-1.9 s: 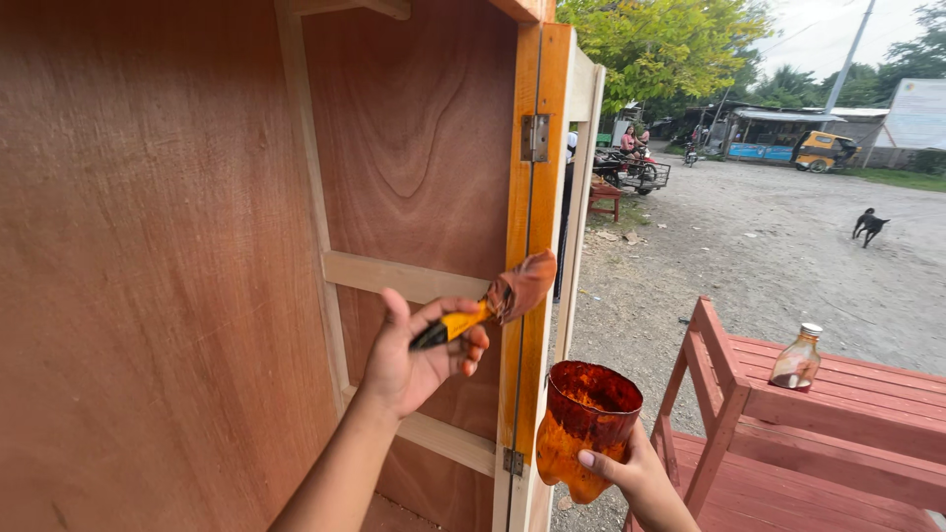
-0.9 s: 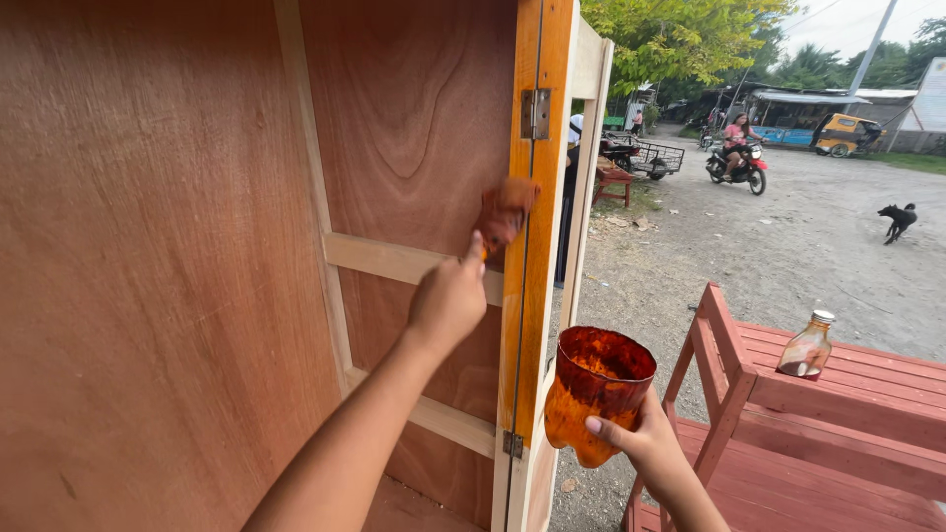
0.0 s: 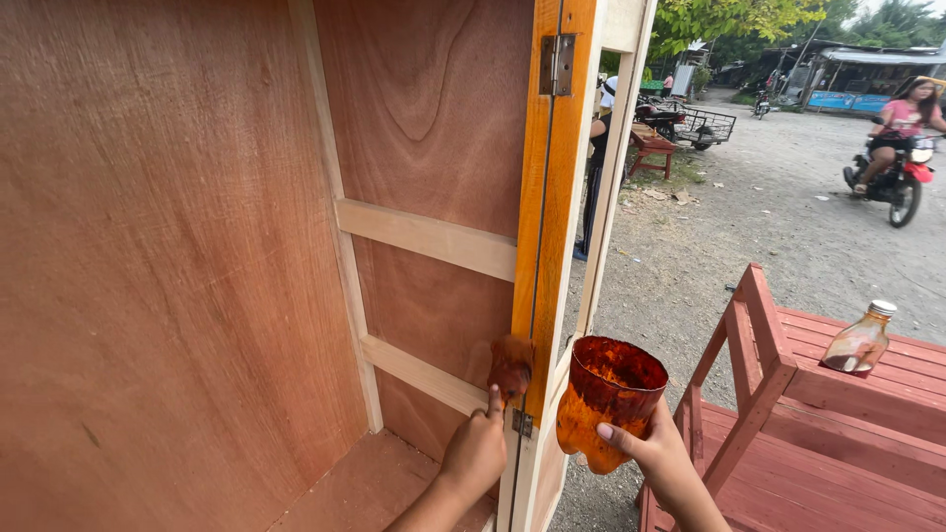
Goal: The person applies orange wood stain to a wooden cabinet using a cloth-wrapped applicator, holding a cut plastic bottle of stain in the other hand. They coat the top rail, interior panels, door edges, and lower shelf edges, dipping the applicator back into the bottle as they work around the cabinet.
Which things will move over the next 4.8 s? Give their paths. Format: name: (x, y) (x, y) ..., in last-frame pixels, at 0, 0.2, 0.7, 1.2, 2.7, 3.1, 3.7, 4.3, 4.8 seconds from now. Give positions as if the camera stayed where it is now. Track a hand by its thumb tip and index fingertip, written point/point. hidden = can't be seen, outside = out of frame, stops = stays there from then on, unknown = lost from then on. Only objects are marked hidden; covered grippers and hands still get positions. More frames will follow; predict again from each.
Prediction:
cloth-wrapped brush with yellow handle: (507, 384) (506, 424) (483, 501) (502, 456) outside outside outside outside outside
cut plastic bottle of orange stain: (609, 400) (602, 411) (619, 454) (605, 509) outside outside outside outside outside
left hand: (500, 426)/(492, 374) (500, 461)/(491, 417) (484, 506)/(496, 505) (493, 452)/(505, 479) outside outside outside outside outside
right hand: (605, 422)/(626, 384) (596, 433)/(615, 394) (617, 476)/(631, 430) (604, 531)/(614, 480) outside outside outside outside outside

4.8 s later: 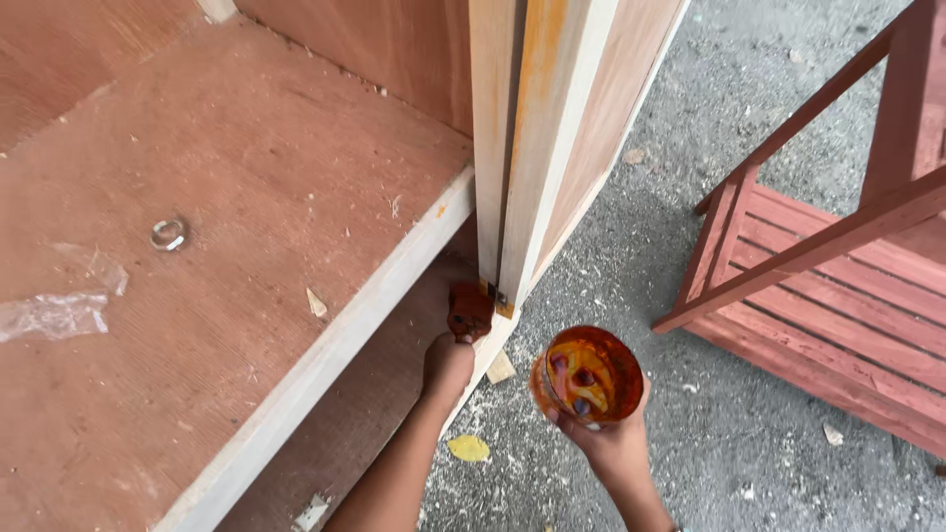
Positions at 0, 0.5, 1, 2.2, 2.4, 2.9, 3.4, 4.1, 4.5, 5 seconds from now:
cloth-wrapped brush with yellow handle: (466, 324) (459, 286) (474, 314) (457, 314) (452, 306) (432, 346) (469, 311) (470, 316) (462, 305) (465, 319)
cut plastic bottle of orange stain: (587, 380) (585, 350) (601, 389) (599, 403) (602, 399) (588, 395) (590, 366) (593, 364) (594, 359) (585, 373)
left hand: (469, 327)/(470, 337) (455, 299)/(460, 319) (478, 331)/(482, 340) (447, 326)/(438, 336) (445, 313)/(436, 324) (423, 356)/(408, 366) (472, 328)/(464, 334) (464, 343)/(454, 338) (458, 320)/(448, 311) (459, 336)/(452, 323)
right hand: (552, 408)/(613, 363) (543, 386)/(615, 328) (564, 419)/(631, 375) (557, 439)/(625, 387) (563, 434)/(631, 382) (547, 434)/(611, 378) (550, 407)/(614, 354) (567, 418)/(620, 349) (571, 413)/(621, 343) (562, 424)/(616, 352)

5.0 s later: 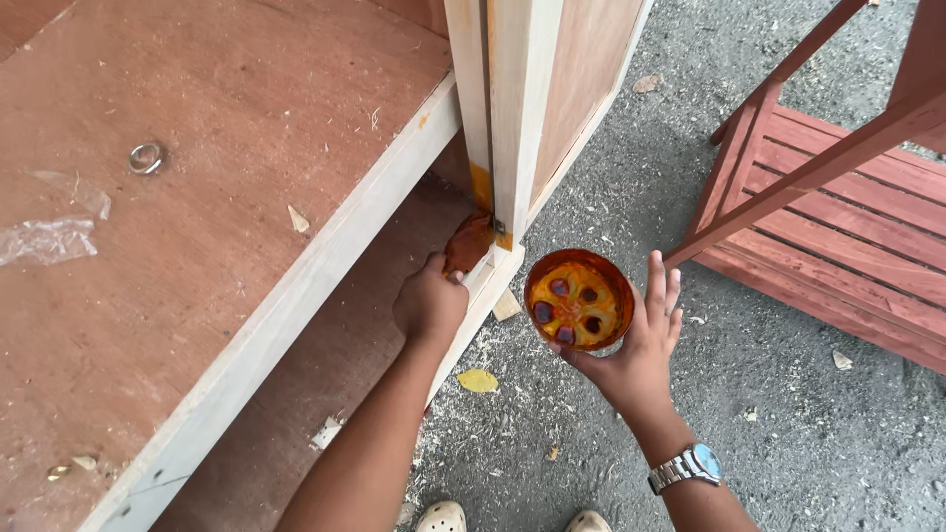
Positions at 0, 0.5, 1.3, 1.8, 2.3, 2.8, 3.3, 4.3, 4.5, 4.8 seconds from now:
cloth-wrapped brush with yellow handle: (461, 256) (453, 250) (450, 251) (489, 259) (451, 263) (464, 219) (461, 189) hidden hidden hidden
cut plastic bottle of orange stain: (579, 301) (573, 310) (574, 315) (605, 317) (632, 267) (622, 262) (643, 213) hidden hidden hidden
left hand: (456, 272)/(448, 261) (446, 271)/(436, 259) (444, 267)/(432, 261) (485, 266)/(484, 290) (440, 275)/(439, 301) (470, 216)/(462, 239) (460, 194)/(455, 209) unknown
right hand: (557, 351)/(611, 279) (562, 361)/(616, 275) (564, 365)/(619, 280) (584, 366)/(649, 284) (596, 318)/(688, 228) (586, 307)/(669, 231) (596, 272)/(703, 177) unknown

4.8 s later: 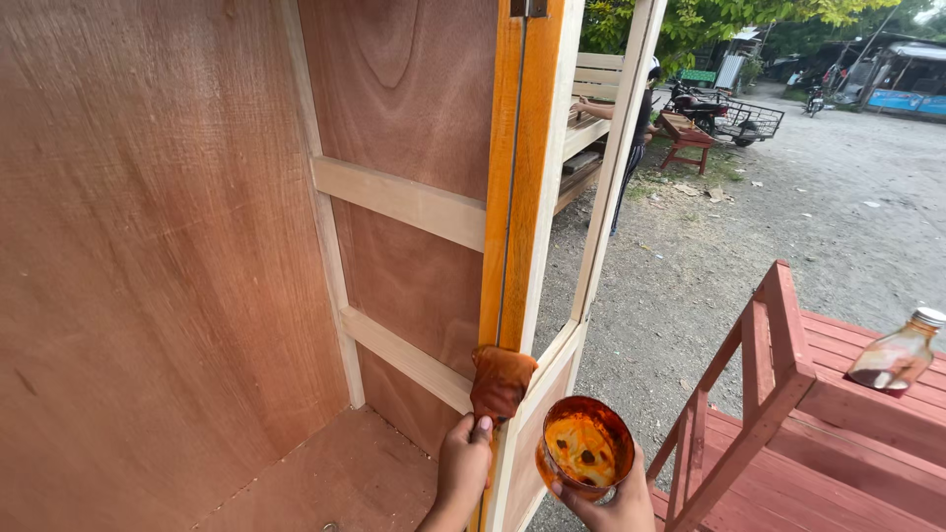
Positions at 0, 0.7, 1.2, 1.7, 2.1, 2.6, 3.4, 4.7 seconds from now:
cloth-wrapped brush with yellow handle: (492, 402) (471, 494) (458, 320) (477, 442) (471, 506) (464, 448) (441, 420) (445, 456)
cut plastic bottle of orange stain: (584, 448) (578, 456) (587, 445) (579, 495) (562, 524) (568, 492) (571, 480) (560, 473)
left hand: (488, 414)/(490, 441) (505, 456)/(498, 478) (445, 323)/(446, 360) (470, 446)/(469, 476) (467, 509)/outside (459, 449)/(442, 466) (444, 436)/(428, 440) (452, 469)/(444, 474)
right hand: (559, 483)/(611, 424) (561, 490)/(598, 430) (565, 486)/(609, 422) outside/(599, 471) outside/(580, 510) (542, 526)/(587, 475) (543, 516)/(594, 463) (532, 506)/(582, 459)

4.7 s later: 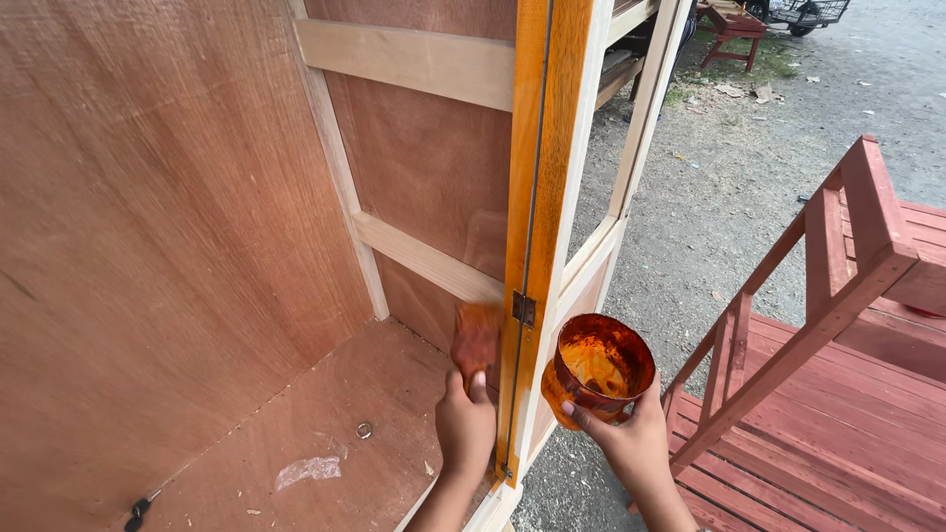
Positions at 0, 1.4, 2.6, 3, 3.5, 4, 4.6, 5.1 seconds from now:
cloth-wrapped brush with yellow handle: (473, 359) (511, 457) (505, 442) (510, 390) (486, 375) (506, 425) (498, 476) (494, 482)
cut plastic bottle of orange stain: (597, 371) (587, 485) (601, 496) (612, 469) (612, 476) (608, 482) (588, 510) (588, 521)
left hand: (481, 371)/(472, 376) (510, 462)/(520, 473) (506, 445)/(494, 460) (509, 395)/(496, 411) (477, 381)/(490, 406) (499, 426)/(504, 452) (497, 469)/(503, 487) (494, 504)/(497, 500)
right hand: (567, 403)/(621, 357) (563, 511)/(604, 477) (576, 522)/(620, 485) (584, 496)/(633, 456) (583, 501)/(634, 462) (581, 507)/(631, 471) outside/(606, 500) outside/(606, 511)

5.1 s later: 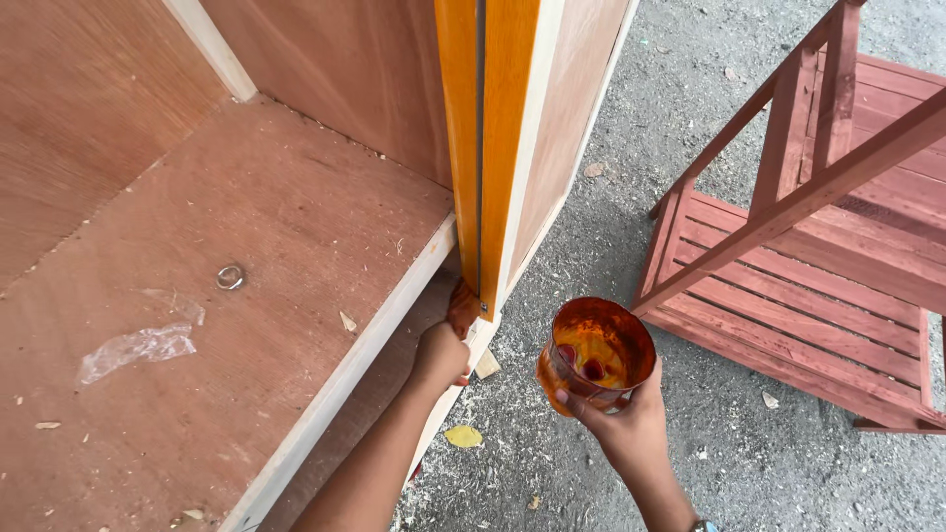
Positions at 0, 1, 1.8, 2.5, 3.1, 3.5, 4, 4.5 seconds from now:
cloth-wrapped brush with yellow handle: (461, 318) (463, 240) (468, 238) (465, 323) (478, 292) (474, 207) outside hidden
cut plastic bottle of orange stain: (596, 356) (590, 307) (599, 297) (610, 326) (608, 304) (636, 247) (757, 121) outside
left hand: (464, 343)/(467, 337) (468, 271)/(463, 267) (490, 284)/(483, 267) (475, 331)/(472, 327) (493, 308)/(498, 307) (489, 239)/(493, 239) outside unknown
right hand: (560, 394)/(620, 340) (555, 351)/(620, 290) (564, 342)/(627, 281) (580, 366)/(628, 303) (578, 349)/(631, 285) (593, 299)/(667, 221) (692, 201)/(808, 72) outside

